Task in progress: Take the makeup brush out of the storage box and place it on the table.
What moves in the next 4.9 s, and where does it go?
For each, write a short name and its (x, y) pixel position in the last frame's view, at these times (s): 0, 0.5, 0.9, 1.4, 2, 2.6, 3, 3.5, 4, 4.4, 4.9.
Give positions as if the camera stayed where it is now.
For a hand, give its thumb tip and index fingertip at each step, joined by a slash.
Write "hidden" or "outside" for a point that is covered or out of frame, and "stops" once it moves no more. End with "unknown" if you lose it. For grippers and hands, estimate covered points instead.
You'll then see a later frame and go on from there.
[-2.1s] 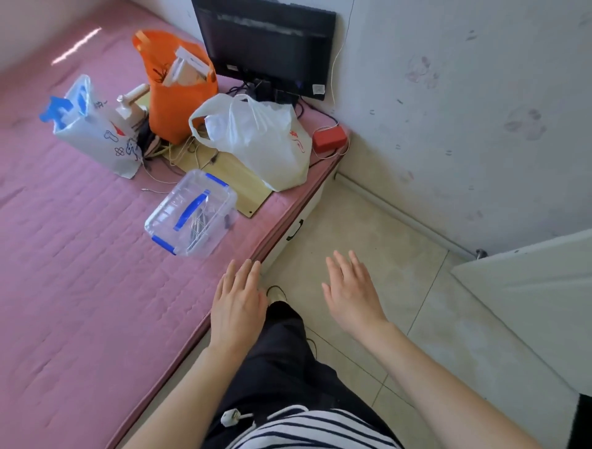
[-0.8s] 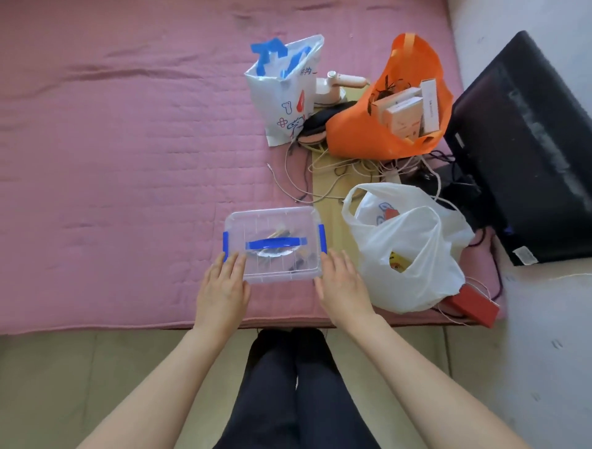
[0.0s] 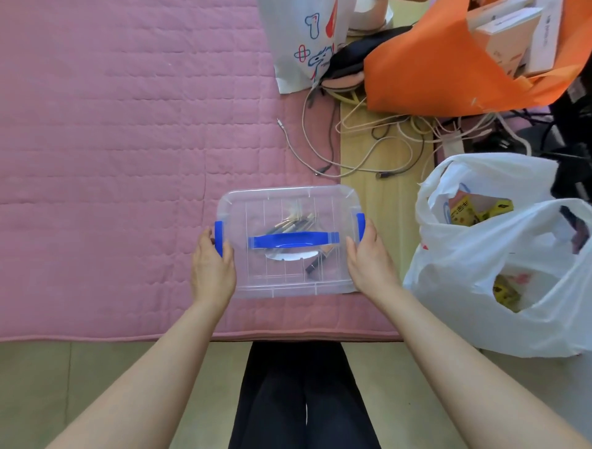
clear lid with blue handle: (291, 240) (296, 238) (297, 238) (295, 240) (290, 239) (294, 235) (296, 192) (290, 125) (282, 151) (286, 160) (284, 157)
left hand: (225, 241)/(212, 232) (225, 230)/(225, 227) (216, 237)/(224, 237) (214, 249)/(225, 243) (250, 243)/(250, 221) (282, 241)/(284, 223) (282, 196)/(284, 179) (277, 128)/(278, 114) (271, 151)/(272, 143) (269, 156)/(275, 148) (266, 150)/(270, 134)
right hand: (349, 237)/(366, 220) (359, 235)/(367, 222) (365, 232)/(370, 217) (378, 233)/(379, 224) (320, 243)/(319, 217) (315, 251)/(312, 229) (316, 202)/(315, 185) (308, 128)/(305, 113) (301, 150)/(295, 137) (303, 160)/(294, 141) (297, 150)/(303, 130)

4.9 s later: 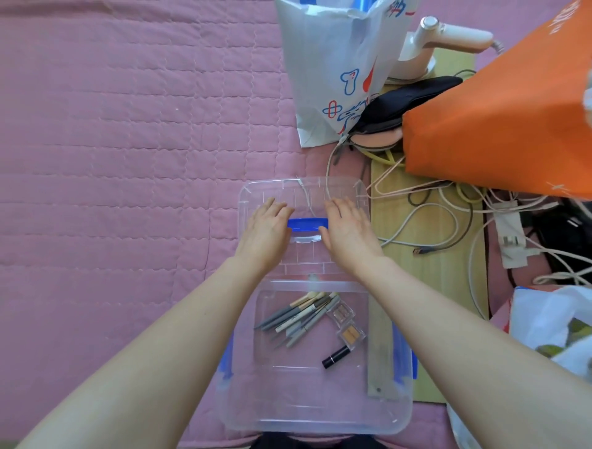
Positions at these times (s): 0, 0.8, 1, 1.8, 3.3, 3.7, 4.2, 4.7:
white makeup pencil with dark cap: (296, 318) (296, 318) (296, 318) (296, 318) (309, 311) (311, 312) (307, 317) (297, 316)
slim gray makeup pencil: (307, 326) (307, 326) (307, 326) (307, 326) (307, 326) (307, 326) (324, 332) (318, 340)
left hand: (283, 222)/(289, 201) (278, 332)/(288, 311) (285, 341)/(290, 318) (326, 354)/(326, 345) (290, 315)/(291, 311) (292, 313)/(291, 309) (307, 326)/(293, 319) (295, 326)/(295, 332)
right hand: (322, 224)/(329, 198) (336, 342)/(341, 304) (328, 356)/(333, 324) (342, 318)/(346, 300) (351, 335)/(354, 324) (347, 338)/(347, 324) (327, 331)/(332, 345) (320, 326)/(329, 330)

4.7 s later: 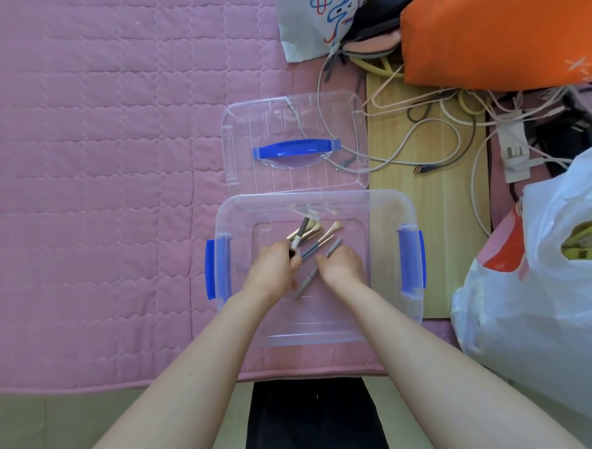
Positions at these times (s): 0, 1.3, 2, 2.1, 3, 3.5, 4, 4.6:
left hand: (294, 252)/(294, 259) outside unknown
right hand: (320, 255)/(329, 261) outside unknown

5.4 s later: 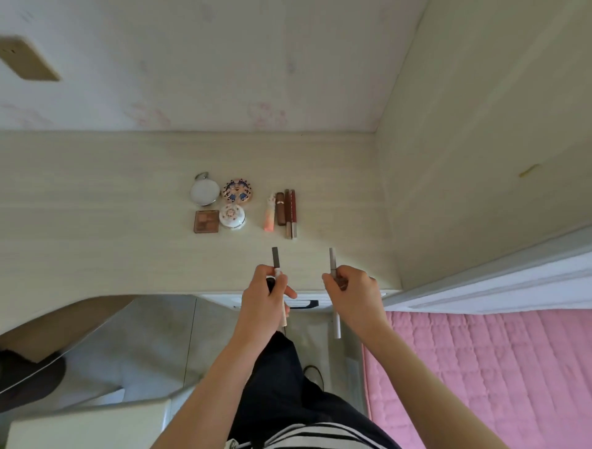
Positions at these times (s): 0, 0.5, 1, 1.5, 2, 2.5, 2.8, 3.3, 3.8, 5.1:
black lipstick tube: (270, 283) (272, 225) (300, 206) (299, 200) (297, 195) (319, 187) hidden hidden hidden (308, 213)
white makeup pencil with dark cap: (278, 275) (277, 228) (303, 213) (305, 209) (301, 206) (300, 211) stops
slim gray makeup pencil: (335, 293) (319, 233) (322, 213) (324, 211) (304, 214) stops
orange eyeshadow in clear square case: (340, 281) (331, 233) hidden hidden hidden (335, 220) (338, 222) (335, 210) (332, 197) (319, 204)
pinkish-brown eyeshadow in clear square case: hidden hidden hidden hidden hidden (337, 224) (339, 226) (336, 215) (336, 208) (328, 229)
left hand: (283, 272)/(282, 276) (282, 221)/(280, 223) (310, 212)/(300, 211) (311, 209)/(297, 205) (302, 195)/(296, 201) (315, 193)/(319, 182) (324, 198)/(325, 186) (321, 213)/(317, 204) (315, 216)/(310, 203) (311, 222)/(319, 200)
right hand: (328, 273)/(336, 292) (320, 225)/(324, 240) (319, 211)/(326, 220) (320, 209)/(324, 217) (317, 206)/(317, 210) (324, 223)/(334, 213) (325, 226)/(337, 217) (324, 216)/(334, 196) (326, 211)/(333, 185) (322, 233)/(322, 213)

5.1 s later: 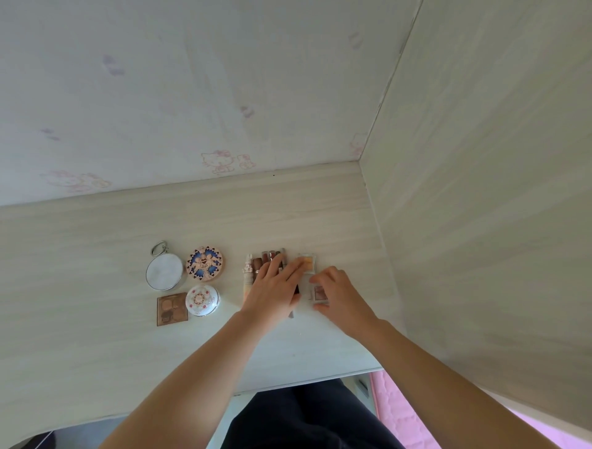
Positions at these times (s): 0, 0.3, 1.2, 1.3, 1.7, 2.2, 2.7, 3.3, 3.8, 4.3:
left hand: (299, 290)/(305, 260) (298, 291)/(305, 263) (283, 321)/(296, 296) (286, 335)/(301, 307) (303, 390)/(323, 366) outside outside outside unknown
right hand: (313, 303)/(310, 277) (313, 299)/(307, 273) (327, 334)/(339, 311) (328, 352)/(345, 329) outside/(386, 432) outside outside outside unknown

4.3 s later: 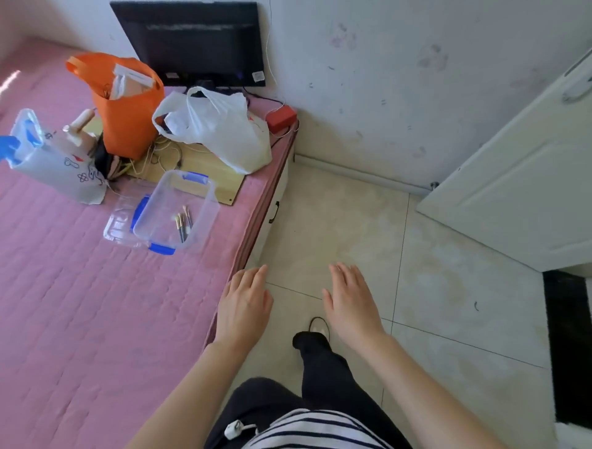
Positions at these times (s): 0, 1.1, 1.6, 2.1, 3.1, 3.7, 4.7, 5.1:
left hand: (264, 292)/(262, 270) (204, 185)/(194, 172) (181, 183)/(169, 178) (172, 193)/(166, 193) (172, 234)/(174, 235) (179, 232)/(177, 234) stops
right hand: (326, 287)/(334, 260) (237, 160)/(233, 144) (203, 152)/(193, 143) (187, 169)/(179, 166) (186, 217)/(194, 214) (184, 214)/(194, 214) (190, 209)/(194, 209) (181, 222)/(189, 219)

